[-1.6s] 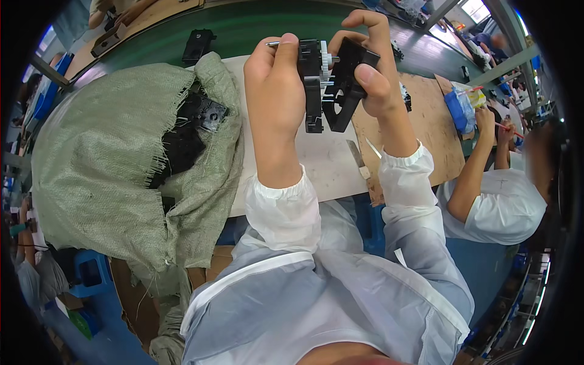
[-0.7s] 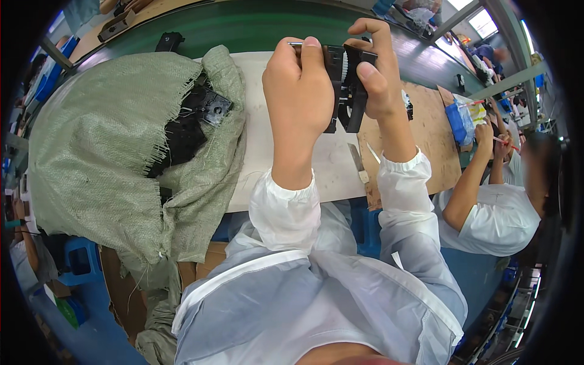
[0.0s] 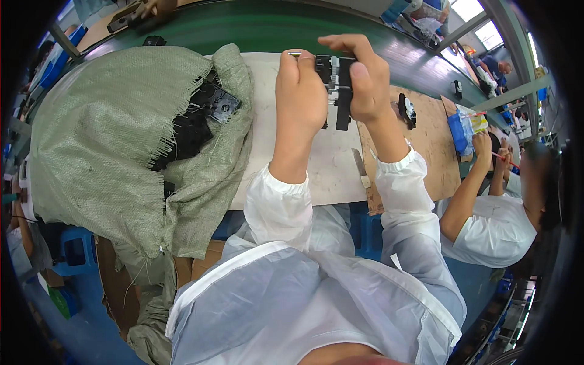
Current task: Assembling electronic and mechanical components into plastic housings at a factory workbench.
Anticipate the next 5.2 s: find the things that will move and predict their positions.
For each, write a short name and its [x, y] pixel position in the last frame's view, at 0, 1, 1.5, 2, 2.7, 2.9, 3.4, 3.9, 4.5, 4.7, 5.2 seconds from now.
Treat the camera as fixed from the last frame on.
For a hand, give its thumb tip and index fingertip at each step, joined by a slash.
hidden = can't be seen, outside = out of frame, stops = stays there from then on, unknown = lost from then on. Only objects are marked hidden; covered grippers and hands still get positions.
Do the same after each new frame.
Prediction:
black gearbox base with white gears: [326, 84] [294, 93] [289, 69] [333, 0] [200, 39] stops
black plastic gearbox cover: [345, 91] [310, 104] [312, 68] [347, 5] [198, 34] stops
black gearbox base with white gears: hidden [299, 37] [299, 37] [299, 37] [252, 18] [260, 24] [297, 55] [272, 64] [181, 190] [167, 197] [260, 120]
black plastic gearbox cover: [223, 106] [223, 106] [223, 106] [223, 106] [223, 106] [223, 106] [223, 106] [217, 100] [212, 93] [232, 82] [319, 124]
black gearbox base with white gears: hidden [406, 64] [406, 64] [406, 64] [406, 64] [384, 56] [351, 48] [332, 40] [319, 69] stops
left hand: [308, 57]/[315, 65] [307, 63]/[300, 60] [323, 87]/[306, 61] [318, 13]/[307, 14] [238, 22]/[232, 23] [265, 21]/[259, 26] [276, 71]/[273, 70] [264, 85]/[260, 77] [196, 220]/[172, 179] [145, 229]/[130, 190] [229, 106]/[237, 95]
right hand: [355, 72]/[337, 42] [354, 66]/[317, 46] [341, 35]/[321, 32] outside outside [281, 14]/[265, 5] [361, 55]/[338, 26] [333, 61]/[305, 38] [227, 112]/[227, 92] [248, 96]/[251, 76] [328, 147]/[324, 79]

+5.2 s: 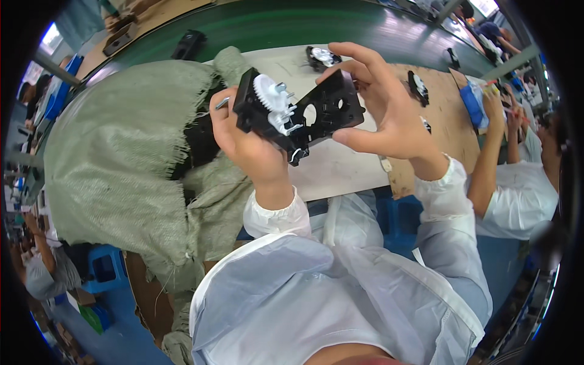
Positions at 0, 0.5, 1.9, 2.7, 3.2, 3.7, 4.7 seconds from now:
black gearbox base with white gears: [270, 113] [312, 114] [307, 89] [281, 43] [164, 51] stops
black plastic gearbox cover: [328, 108] [364, 107] [330, 85] [292, 35] [165, 44] stops
black gearbox base with white gears: [453, 57] [453, 57] [453, 57] [453, 57] [453, 57] [321, 22] [358, 97]
left hand: [237, 105]/[243, 93] [280, 89]/[289, 86] [335, 112]/[320, 83] [302, 91]/[275, 67] [304, 99]/[295, 95] [307, 109]/[302, 96] [44, 180]/[47, 184]
right hand: [342, 131]/[326, 62] [356, 93]/[333, 57] [348, 65]/[328, 44] [308, 18]/[297, 19] [298, 25]/[289, 7] [339, 37]/[319, 20] [279, 189]/[264, 160]

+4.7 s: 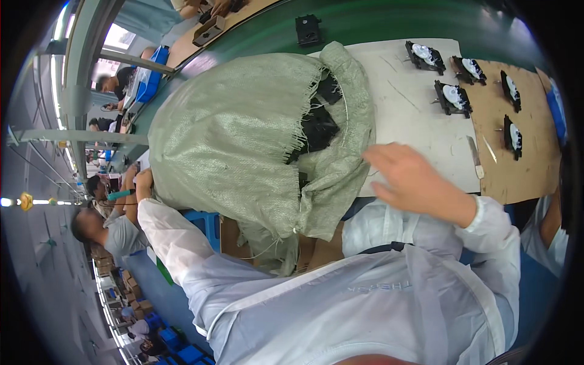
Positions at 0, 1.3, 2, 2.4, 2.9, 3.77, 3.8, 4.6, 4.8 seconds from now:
green woven sack: [251, 141] [236, 143] [254, 147] [251, 149] [266, 139] [262, 147] [257, 151] [261, 154] [259, 156]
thin metal blade: [489, 150] [489, 150] [489, 150] [489, 150] [489, 150] [467, 147] [451, 150] [354, 212] [325, 227]
left hand: [149, 163]/[151, 165] [72, 168]/[75, 173] [163, 180]/[156, 172] [322, 225]/[321, 201] [303, 214]/[307, 197] [299, 213]/[309, 201] [298, 213]/[308, 200] [302, 213]/[307, 210] [300, 217]/[304, 215]
right hand: [380, 184]/[369, 158] [354, 197]/[357, 174] [357, 182]/[356, 168] [370, 190]/[366, 182] [483, 172]/[485, 165] [476, 163]/[476, 162] [463, 166]/[464, 164] [343, 226]/[348, 228] [353, 244]/[357, 246]

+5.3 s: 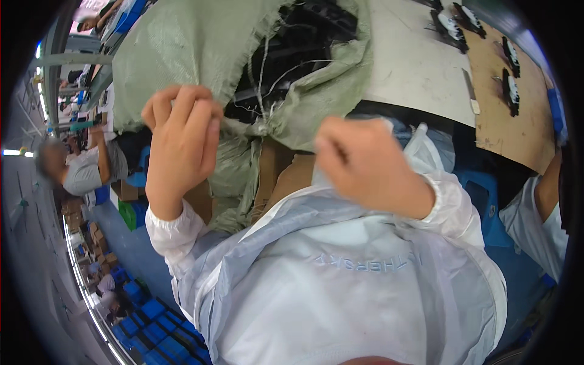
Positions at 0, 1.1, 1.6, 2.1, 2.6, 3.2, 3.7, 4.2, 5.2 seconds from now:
green woven sack: [205, 55] [206, 37] stops
thin metal blade: hidden [500, 96] [496, 101] [492, 106] [492, 106] hidden hidden hidden hidden
black gearbox base with white gears: hidden outside outside [392, 17] outside outside outside outside outside
black plastic gearbox cover: hidden hidden hidden [322, 20] outside outside outside outside outside
left hand: [218, 125]/[221, 115] outside [349, 6]/[339, 9] [398, 35]/[391, 40] outside outside unknown
right hand: [330, 149]/[337, 155] [513, 118]/[509, 106] [502, 96]/[503, 93] [345, 28]/[341, 6] outside outside unknown

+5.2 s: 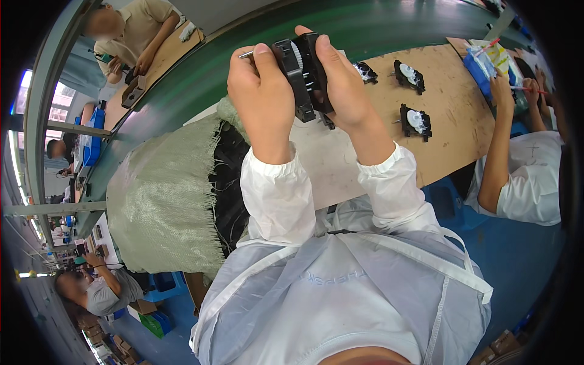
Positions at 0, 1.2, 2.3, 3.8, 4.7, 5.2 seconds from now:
black gearbox base with white gears: [295, 78] [271, 49] [288, 40] hidden hidden hidden
black plastic gearbox cover: [316, 71] [286, 43] [287, 35] hidden hidden hidden
black gearbox base with white gears: [391, 56] [391, 56] [226, 87] [257, 80] [277, 78] [264, 68]
black plastic gearbox cover: hidden hidden hidden [320, 57] [305, 67] [309, 72]
left hand: [259, 50]/[269, 55] [294, 60]/[284, 50] [212, 100]/[212, 100] [233, 48]/[250, 46] [249, 50]/[263, 52] unknown
right hand: [324, 38]/[295, 35] [304, 11]/[285, 14] [248, 85]/[248, 80] [336, 36]/[312, 14] [308, 48]/[291, 29] [311, 52]/[293, 37]

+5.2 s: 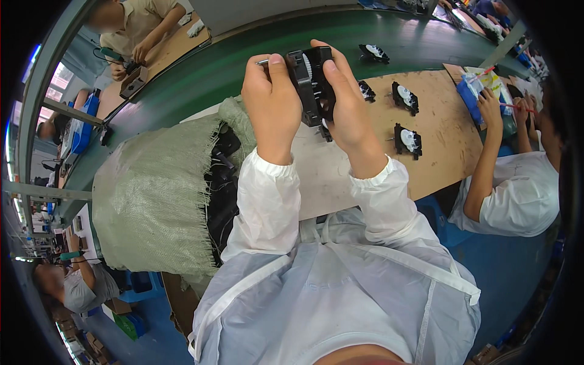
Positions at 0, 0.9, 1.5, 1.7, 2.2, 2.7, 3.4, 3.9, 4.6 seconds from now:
black gearbox base with white gears: [290, 76] [260, 64] [255, 39] [253, 60] [162, 120] stops
black plastic gearbox cover: [323, 82] [281, 62] [262, 34] [254, 54] [159, 116] stops
black gearbox base with white gears: [373, 53] [373, 53] [373, 53] [373, 53] [267, 50] [266, 79] [266, 102] [232, 103] [240, 94]
black plastic gearbox cover: hidden hidden hidden hidden hidden hidden [221, 147] [379, 68] [326, 68]
right hand: [329, 64]/[312, 48] [310, 24]/[290, 24] [271, 22]/[271, 24] [291, 62]/[283, 40] [286, 56]/[267, 37] [288, 57]/[266, 23] [234, 152]/[241, 145] [409, 83]/[381, 60] [347, 88]/[339, 34]

